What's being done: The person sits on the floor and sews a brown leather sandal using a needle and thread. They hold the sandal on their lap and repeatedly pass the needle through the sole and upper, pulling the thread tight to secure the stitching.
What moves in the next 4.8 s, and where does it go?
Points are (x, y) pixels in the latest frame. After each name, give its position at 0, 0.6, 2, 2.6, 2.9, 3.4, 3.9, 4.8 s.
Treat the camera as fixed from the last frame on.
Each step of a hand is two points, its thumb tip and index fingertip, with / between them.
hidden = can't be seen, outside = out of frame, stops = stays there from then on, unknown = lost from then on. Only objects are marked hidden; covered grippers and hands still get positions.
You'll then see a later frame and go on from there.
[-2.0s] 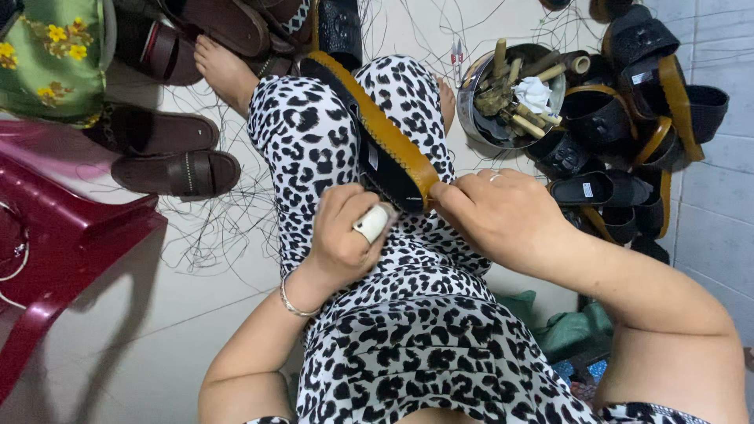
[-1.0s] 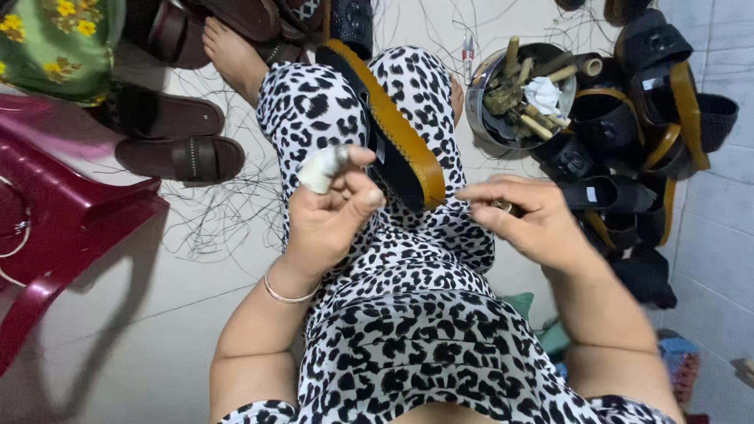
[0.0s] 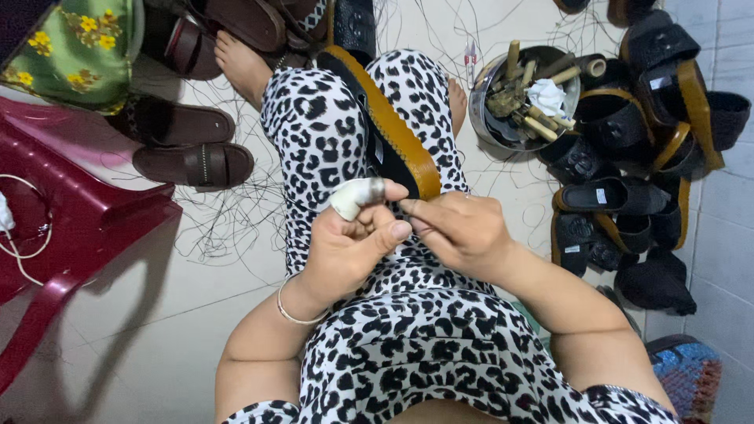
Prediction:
sewing awl needle: (412, 210) hidden (477, 194) (485, 190) (443, 188) (433, 190) (527, 190) (684, 88)
left hand: (407, 225)/(402, 188) (364, 216)/(387, 211) (244, 162)/(235, 146) (440, 210)/(416, 143) (441, 206)/(415, 142) (406, 206)/(409, 193) (397, 182)/(396, 152) (369, 206)/(377, 187)
right hand: (426, 218)/(409, 209) (573, 140)/(570, 114) (487, 212)/(449, 185) (511, 205)/(458, 181) (447, 189)/(450, 178) (451, 193)/(440, 175) (521, 201)/(500, 162) (635, 56)/(635, 63)

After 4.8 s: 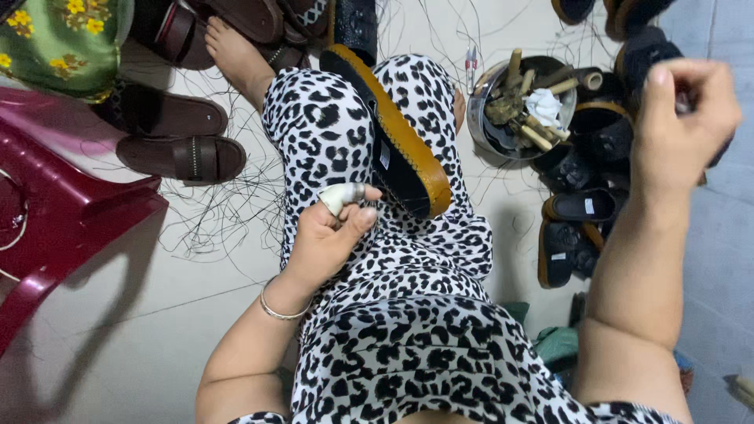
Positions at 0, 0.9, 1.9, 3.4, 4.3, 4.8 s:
black sandal with tan sole: (391, 130) (391, 130) (391, 130) (390, 117) (391, 113) (385, 108)
sewing awl needle: (683, 104) hidden hidden (467, 211) (479, 211) (440, 205)
left hand: (370, 209)/(378, 190) (382, 226)/(390, 230) (434, 220)/(427, 194) (428, 231)/(411, 160) (441, 219)/(422, 161) (436, 215)/(414, 163)
right hand: (637, 69)/(637, 75) (547, 115)/(543, 93) (395, 226)/(411, 243) (466, 227)/(446, 205) (483, 227)/(451, 199) (449, 214)/(448, 201)

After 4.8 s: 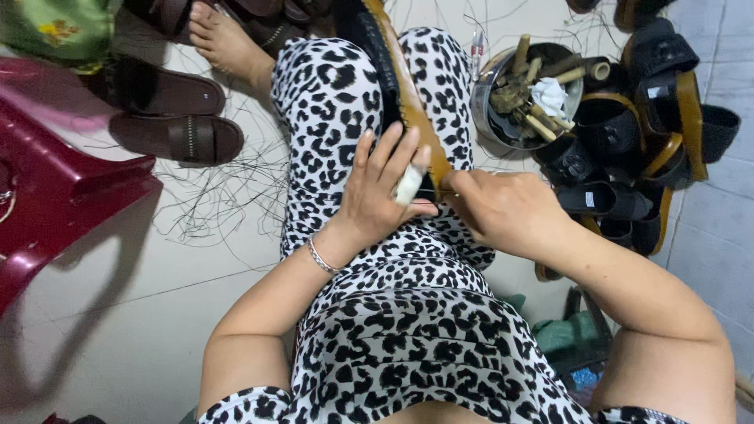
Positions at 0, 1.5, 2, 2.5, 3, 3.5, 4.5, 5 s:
black sandal with tan sole: (396, 92) (399, 105) (399, 104) (403, 104) (402, 107) (400, 106) (400, 106) (392, 102)
sewing awl needle: (448, 194) (444, 200) (439, 201) (478, 204) hidden hidden hidden hidden
left hand: (442, 204)/(423, 150) (407, 270)/(417, 255) (420, 220)/(422, 186) (420, 204)/(423, 172) (417, 201)/(408, 200) (395, 209)/(405, 224) (424, 256)/(424, 218) (411, 193)/(372, 212)
right hand: (456, 203)/(456, 191) (450, 204)/(447, 187) (452, 205)/(442, 189) (484, 216)/(465, 199) (479, 206)/(471, 231) (415, 223)/(410, 220) (453, 232)/(446, 240) (473, 157)/(470, 197)

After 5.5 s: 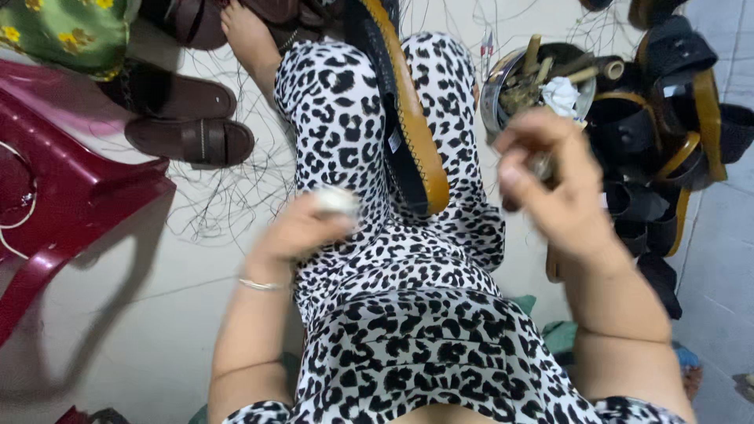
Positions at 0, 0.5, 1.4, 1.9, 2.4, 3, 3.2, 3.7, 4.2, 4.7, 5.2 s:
sewing awl needle: (540, 167) (459, 194) (442, 189) (443, 194) (446, 193) (484, 195) (527, 200) (492, 226) (476, 212) (462, 200) (477, 190)
thin black sewing thread: hidden (409, 196) hidden hidden hidden hidden (465, 197) (450, 214) (445, 206) (439, 196) (426, 195)
left hand: (355, 227)/(358, 236) (386, 190)/(346, 138) (444, 201)/(415, 145) (440, 253)/(447, 236) (410, 246)/(413, 237) (426, 209)/(428, 181) (417, 197)/(420, 178) (413, 191)/(405, 199) (393, 218)/(395, 218) (321, 181)/(353, 174) (272, 135)/(310, 137)
right hand: (496, 176)/(499, 144) (481, 211)/(452, 187) (454, 192)/(462, 182) (453, 194)/(450, 181) (447, 197)/(445, 178) (483, 207)/(465, 191) (566, 225)/(512, 179) (462, 234)/(467, 249) (562, 127)/(557, 136) (459, 201)/(448, 192) (497, 140)/(486, 181)

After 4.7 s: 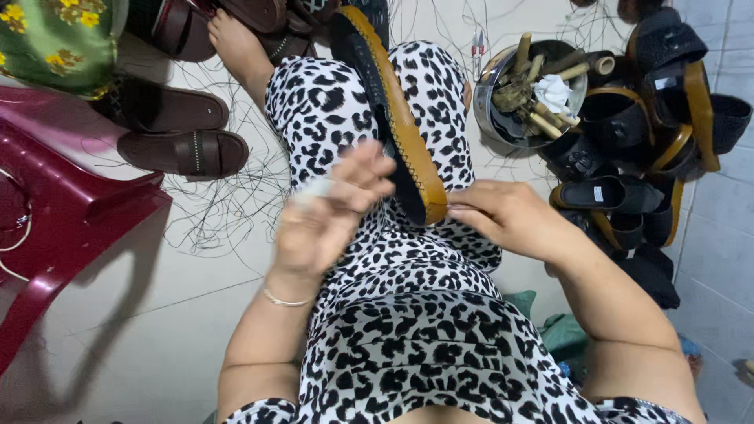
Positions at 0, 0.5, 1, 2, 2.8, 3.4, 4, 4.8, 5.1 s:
sewing awl needle: (457, 206) (471, 196) (487, 184) (447, 194) (441, 196) (520, 203) (476, 220) (464, 190) (474, 188)
thin black sewing thread: (434, 205) (420, 204) hidden hidden hidden (454, 200) (419, 221) hidden hidden
left hand: (315, 197)/(346, 190) (265, 151)/(303, 151) (246, 196)/(263, 216) (441, 218)/(409, 150) (423, 225)/(430, 207) (405, 189)/(409, 170) (404, 208)/(405, 176) (286, 199)/(312, 176) (236, 153)/(282, 153)
right hand: (454, 208)/(443, 198) (489, 147)/(480, 186) (485, 195)/(468, 156) (471, 202)/(457, 181) (457, 194)/(460, 192) (545, 220)/(517, 177) (454, 227)/(431, 229) (452, 195)/(437, 178) (473, 171)/(459, 212)

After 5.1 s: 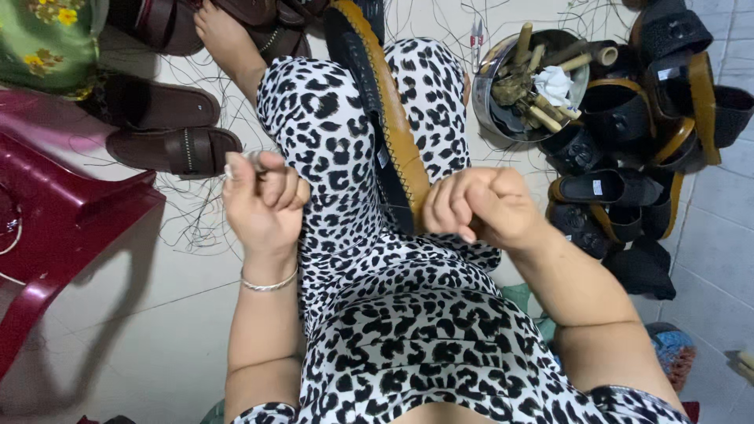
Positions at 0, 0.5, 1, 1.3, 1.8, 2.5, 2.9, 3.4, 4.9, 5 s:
black sandal with tan sole: (384, 115) (384, 115) (388, 111) (391, 104) (387, 103) (388, 113) (389, 111) (387, 114) (379, 130) (379, 130)
sewing awl needle: (471, 193) (494, 193) (453, 195) (463, 198) (434, 195) (438, 194) (433, 197) (523, 181) (470, 223) (465, 226)
left hand: (224, 158)/(272, 157) (411, 242)/(409, 203) (326, 184)/(260, 146) (446, 225)/(403, 157) (439, 221)/(402, 164) (397, 268)/(400, 258) (412, 217)/(401, 181) (437, 204)/(411, 161) (417, 254)/(377, 255) (378, 247)/(369, 257)
right hand: (470, 178)/(456, 219) (445, 202)/(440, 161) (474, 206)/(438, 187) (500, 199)/(443, 183) (436, 200)/(442, 188) (441, 200)/(437, 178) (443, 207)/(442, 194) (518, 193)/(500, 152) (456, 227)/(439, 203) (455, 230)/(437, 207)

